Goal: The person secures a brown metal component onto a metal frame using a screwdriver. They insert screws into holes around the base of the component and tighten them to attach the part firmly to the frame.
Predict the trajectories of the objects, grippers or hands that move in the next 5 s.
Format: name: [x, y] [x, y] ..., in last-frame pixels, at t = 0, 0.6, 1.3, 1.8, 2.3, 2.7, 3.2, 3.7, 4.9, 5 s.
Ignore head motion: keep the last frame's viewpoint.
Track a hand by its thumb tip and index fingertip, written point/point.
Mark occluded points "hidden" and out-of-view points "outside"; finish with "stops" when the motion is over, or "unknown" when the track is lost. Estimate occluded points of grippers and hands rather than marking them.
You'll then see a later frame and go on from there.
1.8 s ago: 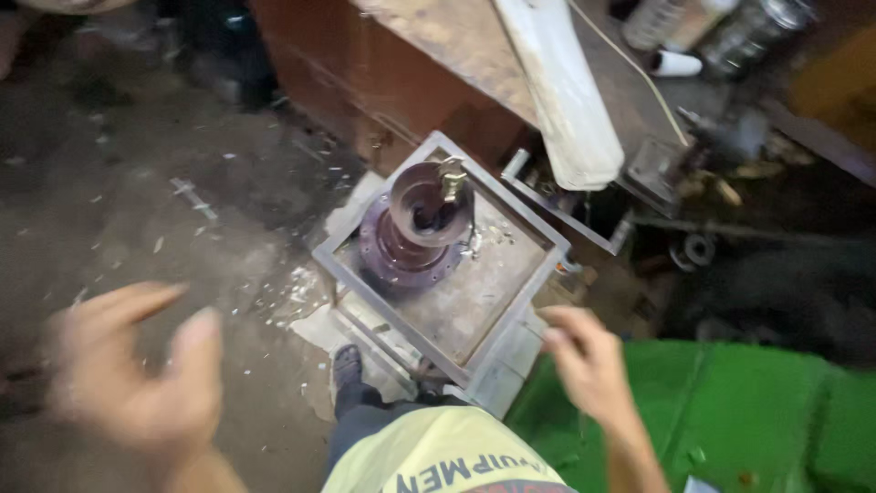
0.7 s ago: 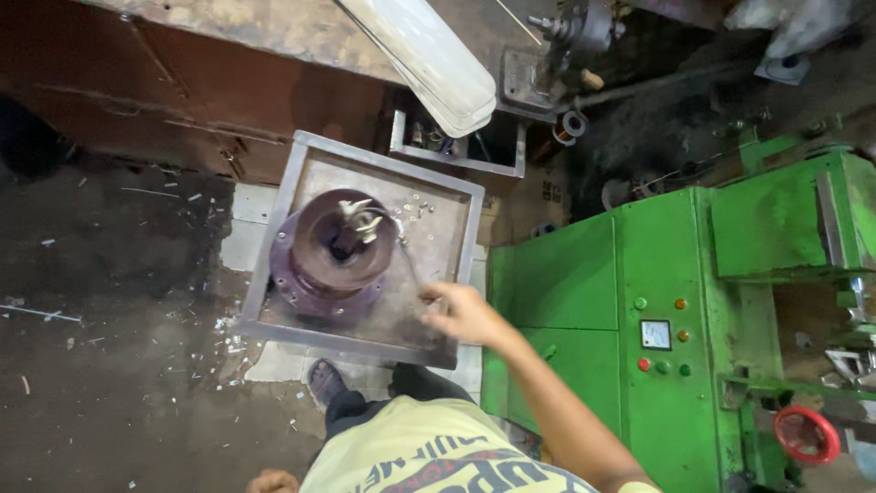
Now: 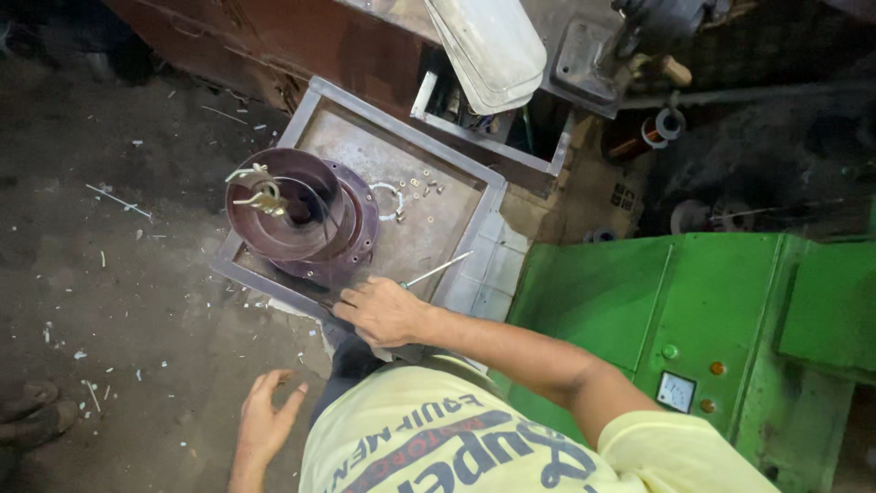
green-handled screwdriver: [408, 283] [393, 298] stops
small metal screw: hidden hidden [416, 185] [428, 215] [422, 253] [427, 264] [433, 226] [371, 241] [364, 245] [364, 245]
left hand: [308, 379]/[295, 362] [354, 316]/[351, 306] [402, 222]/[396, 211] [426, 211]/[421, 207] [427, 255]/[423, 254] [431, 267]/[424, 265] [386, 234]/[349, 235] [337, 265]/[327, 261] [336, 264]/[318, 256] [336, 263]/[318, 256]
right hand: [359, 331]/[340, 311] [427, 196]/[416, 183] [426, 189]/[412, 180] [413, 205]/[404, 206] [415, 250]/[410, 249] [432, 269]/[418, 265] [421, 230]/[415, 223] [354, 242]/[347, 235] stops

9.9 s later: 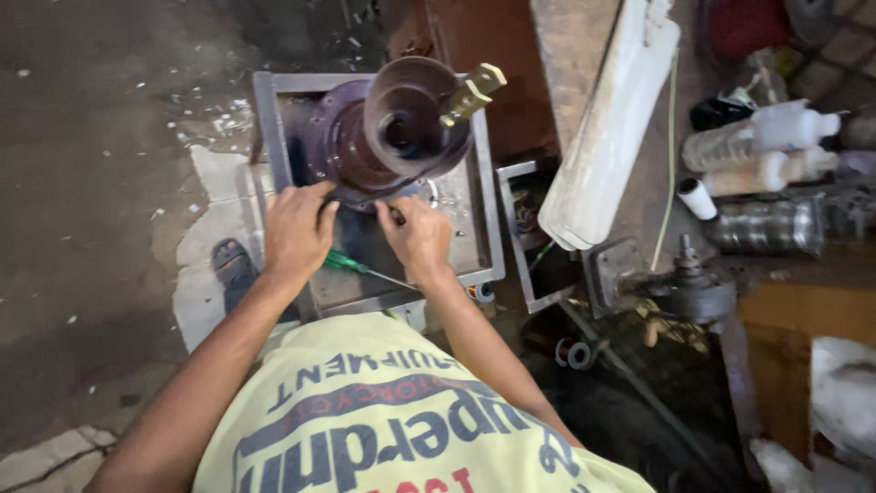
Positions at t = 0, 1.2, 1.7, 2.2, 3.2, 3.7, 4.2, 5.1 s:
small metal screw: hidden hidden hidden hidden hidden hidden [489, 255] [427, 251]
left hand: [341, 195]/[337, 176] [344, 196]/[338, 177] [343, 194]/[338, 175] [343, 194]/[337, 173] [343, 197]/[338, 176] [345, 228]/[335, 207] [464, 236]/[469, 228] [419, 252]/[413, 253]
right hand: [373, 194]/[385, 194] [372, 198]/[383, 194] [371, 197]/[382, 193] [370, 194]/[382, 192] [469, 200]/[469, 189] [469, 206]/[473, 199] [486, 239]/[487, 232] [425, 245]/[426, 237]

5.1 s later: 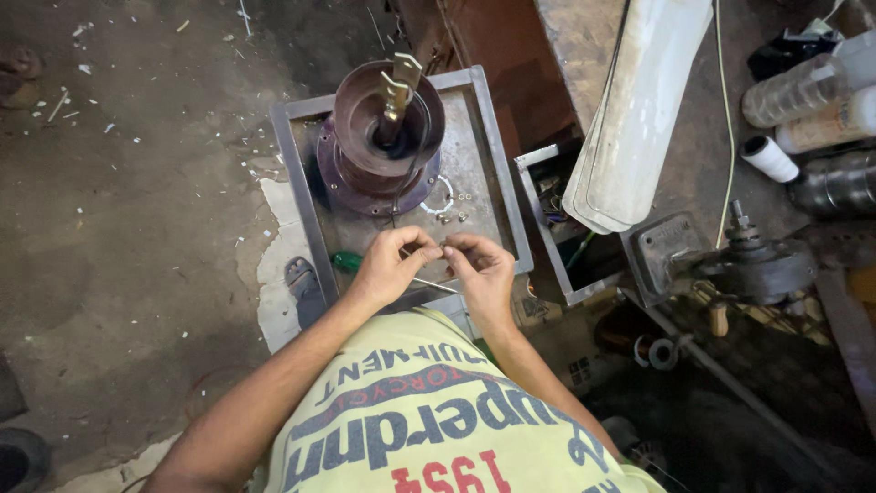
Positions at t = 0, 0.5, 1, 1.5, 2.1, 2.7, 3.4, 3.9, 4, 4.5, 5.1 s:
small metal screw: [445, 249] [449, 268] [437, 251] [426, 250] [436, 248] [434, 243] [419, 266] [374, 215] [373, 215] [382, 212] [377, 208]
left hand: [438, 251]/[434, 252] [449, 263]/[442, 274] [438, 254]/[433, 247] [421, 239]/[429, 246] [425, 242]/[434, 248] [426, 243]/[442, 251] [421, 256]/[426, 275] [367, 216]/[345, 167] [369, 220]/[347, 167] [367, 218]/[347, 170] [362, 216]/[347, 168]
right hand: [443, 243]/[444, 235] [447, 272]/[448, 252] [437, 253]/[436, 238] [427, 258]/[429, 243] [437, 243]/[444, 230] [438, 242]/[445, 235] [413, 266]/[415, 253] [366, 202]/[368, 189] [366, 205]/[366, 194] [382, 210]/[378, 196] [375, 204]/[374, 199]

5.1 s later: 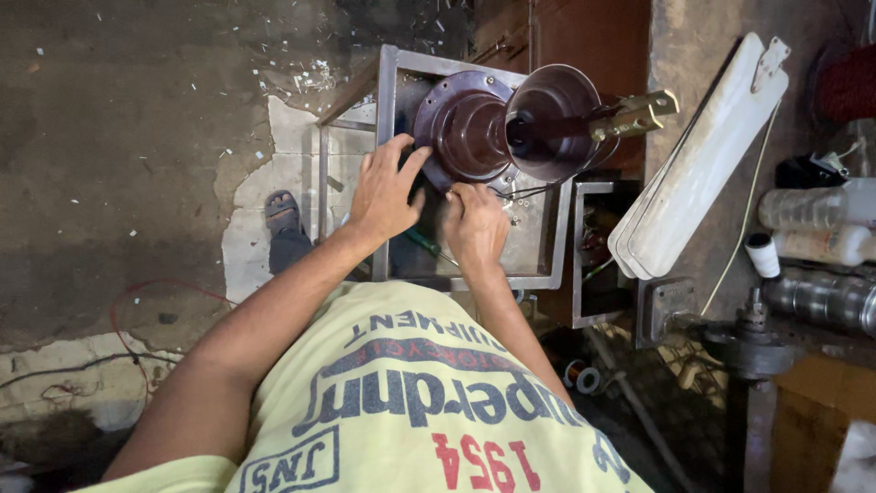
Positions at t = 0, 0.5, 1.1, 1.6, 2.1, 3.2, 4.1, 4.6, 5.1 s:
left hand: [425, 190]/[431, 140] [422, 189]/[430, 139] [422, 188]/[431, 138] [423, 189]/[430, 140] [421, 188]/[427, 140] [412, 195]/[418, 146] [410, 189]/[417, 143] [409, 196]/[417, 144] [406, 198]/[415, 144]
right hand: [450, 186]/[451, 180] [436, 187]/[459, 183] [441, 178]/[454, 182] [440, 181]/[456, 186] [440, 185]/[452, 191] [440, 195]/[443, 191] [433, 203]/[440, 198] [436, 204]/[440, 190] [431, 196]/[437, 191]

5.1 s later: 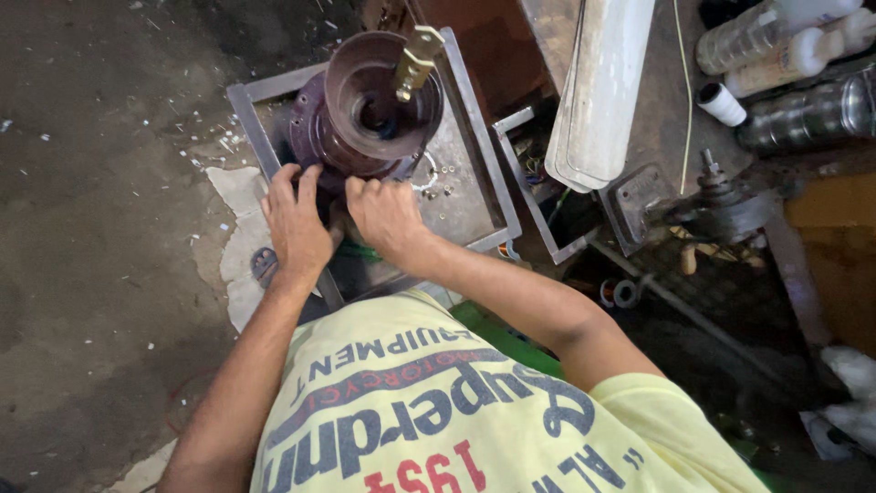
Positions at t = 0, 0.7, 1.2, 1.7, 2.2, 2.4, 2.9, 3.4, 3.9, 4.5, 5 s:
green-handled screwdriver: [372, 253] [372, 253] [372, 253] [372, 253] [372, 253] [372, 253] [370, 254] [452, 184] [434, 177] [424, 181] [424, 184]
left hand: [338, 215]/[316, 162] [339, 204]/[316, 160] [336, 205]/[314, 161] [337, 207]/[317, 162] [336, 205]/[313, 158] [336, 204]/[315, 157] [339, 202]/[316, 155] [338, 203]/[315, 155] [336, 204]/[316, 156] [337, 203]/[316, 155] [366, 205]/[294, 104]
right hand: [361, 202]/[364, 195] [369, 203]/[372, 192] [360, 200]/[367, 193] [361, 204]/[361, 192] [360, 203]/[364, 203] [365, 221]/[375, 208] [383, 262]/[361, 235] [460, 188]/[470, 160] [442, 183]/[454, 152] [450, 189]/[430, 161] [456, 188]/[426, 179]

